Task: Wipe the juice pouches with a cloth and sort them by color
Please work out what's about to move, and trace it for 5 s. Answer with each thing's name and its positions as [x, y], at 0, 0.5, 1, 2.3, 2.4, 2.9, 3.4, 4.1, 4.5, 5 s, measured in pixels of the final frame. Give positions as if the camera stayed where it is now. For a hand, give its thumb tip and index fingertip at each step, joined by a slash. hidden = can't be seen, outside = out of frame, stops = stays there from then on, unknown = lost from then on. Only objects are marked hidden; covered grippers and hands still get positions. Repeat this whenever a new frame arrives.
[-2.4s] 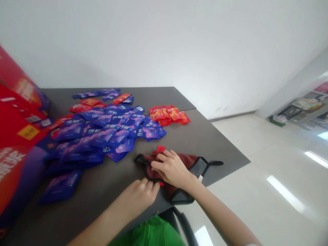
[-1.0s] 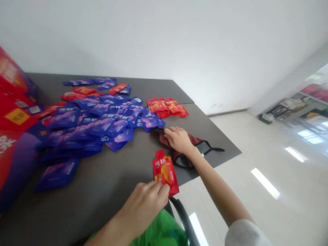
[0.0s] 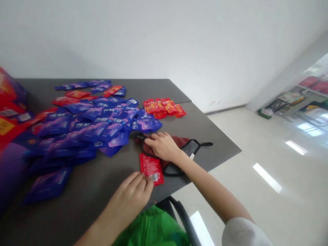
brown and gray cloth: [175, 152] [170, 158] [202, 155] [200, 153] [200, 151] [200, 147] [199, 144] [197, 156] [172, 176] [169, 178]
red juice pouch: [151, 167] [155, 173] [156, 95] [157, 105] stops
red juice pouch: [113, 90] [113, 90] [113, 90] [113, 90] [113, 90] [115, 89] [137, 81] [151, 169] [153, 174] [152, 158]
left hand: [142, 186]/[149, 183] [147, 189]/[155, 189] [140, 97]/[142, 100] [161, 104]/[159, 97] [151, 97]/[148, 92] [120, 89]/[117, 88] [127, 79]/[130, 80] [139, 186]/[153, 169] [142, 202]/[157, 194] [145, 205]/[154, 201]
right hand: [149, 146]/[147, 144] [144, 156]/[141, 154] [205, 142]/[202, 144] [202, 142]/[199, 142] [204, 144]/[202, 143] unknown

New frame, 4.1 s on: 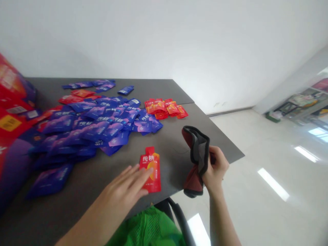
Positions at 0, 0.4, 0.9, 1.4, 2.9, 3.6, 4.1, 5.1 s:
brown and gray cloth: [197, 161] [171, 179] [167, 181] [162, 184] [159, 175] [154, 177] [179, 155] [194, 159]
red juice pouch: [150, 171] [151, 176] [151, 160] [152, 160] [141, 177] [139, 161] [145, 177] [146, 124]
left hand: [137, 187]/[152, 170] [138, 203]/[154, 196] [142, 206]/[150, 203] [150, 205]/[155, 202] [126, 192]/[138, 179] [126, 202]/[141, 198] [136, 187]/[137, 192] unknown
right hand: [206, 151]/[203, 152] [139, 179]/[136, 177] [139, 186]/[138, 183] [139, 184]/[141, 183] [147, 166]/[150, 168] [133, 185]/[127, 184] [173, 136]/[172, 140] [191, 141]/[188, 144]

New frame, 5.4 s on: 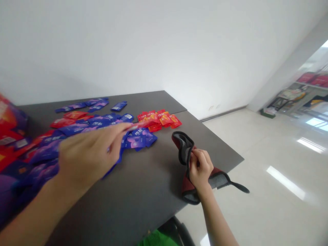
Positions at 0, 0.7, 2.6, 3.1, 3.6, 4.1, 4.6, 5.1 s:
brown and gray cloth: [194, 169] [196, 166] [191, 153] [196, 164] [167, 193] [166, 199] [152, 206] [163, 159]
red juice pouch: [134, 126] [156, 115] [155, 117] [155, 117] [155, 117] [155, 117] hidden hidden
red juice pouch: [76, 115] [76, 115] [106, 85] [152, 187] [150, 182] [150, 174] [153, 168] [146, 184]
left hand: [123, 123]/[131, 112] [163, 124]/[160, 120] [106, 90]/[106, 85] [144, 224]/[152, 193] [139, 223]/[148, 214] [143, 229]/[150, 227] [148, 225]/[153, 222] [133, 209]/[134, 214]
right hand: [192, 153]/[189, 155] [196, 153]/[195, 152] [195, 152]/[195, 154] [203, 155]/[202, 156] [138, 192]/[136, 189] [139, 204]/[138, 202] [137, 196]/[138, 194] [157, 145]/[158, 148]

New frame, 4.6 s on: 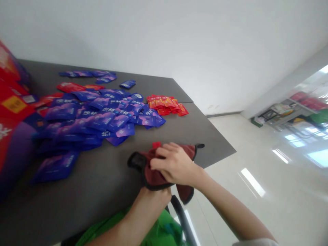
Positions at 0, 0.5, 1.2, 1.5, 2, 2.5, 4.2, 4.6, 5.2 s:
brown and gray cloth: [164, 171] [177, 136] [168, 161] [169, 142] [167, 148] [169, 156] [189, 147] [191, 147] [200, 144]
red juice pouch: [157, 148] [152, 159] [143, 146] [148, 160] [149, 167] [149, 169] hidden hidden [160, 98]
left hand: [155, 187]/[158, 186] [149, 171]/[148, 175] [139, 174]/[147, 174] [135, 184]/[149, 174] [138, 191]/[149, 179] [138, 189]/[151, 180] unknown
right hand: [152, 162]/[152, 161] [175, 123]/[173, 127] [141, 157]/[139, 156] [145, 135]/[143, 133] [138, 145]/[134, 143] [143, 152]/[139, 150] [182, 132]/[179, 134] [189, 133]/[186, 133] [198, 134]/[199, 131]

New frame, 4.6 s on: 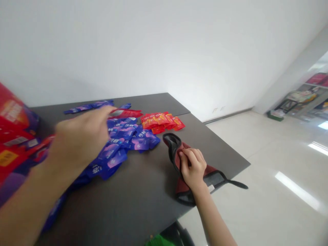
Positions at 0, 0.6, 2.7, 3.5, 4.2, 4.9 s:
brown and gray cloth: [187, 171] [196, 166] [194, 154] [178, 187] [168, 212] [175, 200]
red juice pouch: [91, 119] [91, 119] [97, 113] [157, 199] [158, 183] [163, 189]
right hand: [182, 153]/[179, 154] [194, 153]/[193, 150] [197, 154]/[196, 154] [180, 178]/[178, 180] [147, 213]/[146, 214] [149, 198]/[147, 197]

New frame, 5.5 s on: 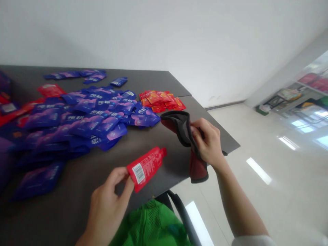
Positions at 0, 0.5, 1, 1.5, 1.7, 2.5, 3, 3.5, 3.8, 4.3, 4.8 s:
brown and gray cloth: [191, 142] [167, 174] [164, 173] [181, 147] [203, 145] [197, 149] [202, 145] [202, 143] [199, 144] [200, 145] [202, 143]
red juice pouch: [147, 167] [150, 156] [147, 148] [161, 165] [139, 86] [142, 87] [142, 89] [147, 84] [145, 87] [141, 92] hidden
left hand: [134, 177]/[131, 174] [127, 195]/[141, 189] [142, 193]/[152, 192] [140, 169]/[146, 177] [119, 97]/[122, 103] [145, 87]/[140, 92] [141, 98]/[141, 95] [148, 87]/[144, 86] [165, 87]/[162, 87] [168, 103]/[163, 99] unknown
right hand: [191, 128]/[193, 135] [149, 177]/[145, 179] [151, 165]/[146, 166] [168, 131]/[167, 136] [204, 130]/[202, 135] [198, 134]/[195, 137] [204, 134]/[200, 137] [204, 135]/[202, 140] [202, 136]/[199, 137] [202, 136]/[199, 136] [206, 136]/[203, 136]

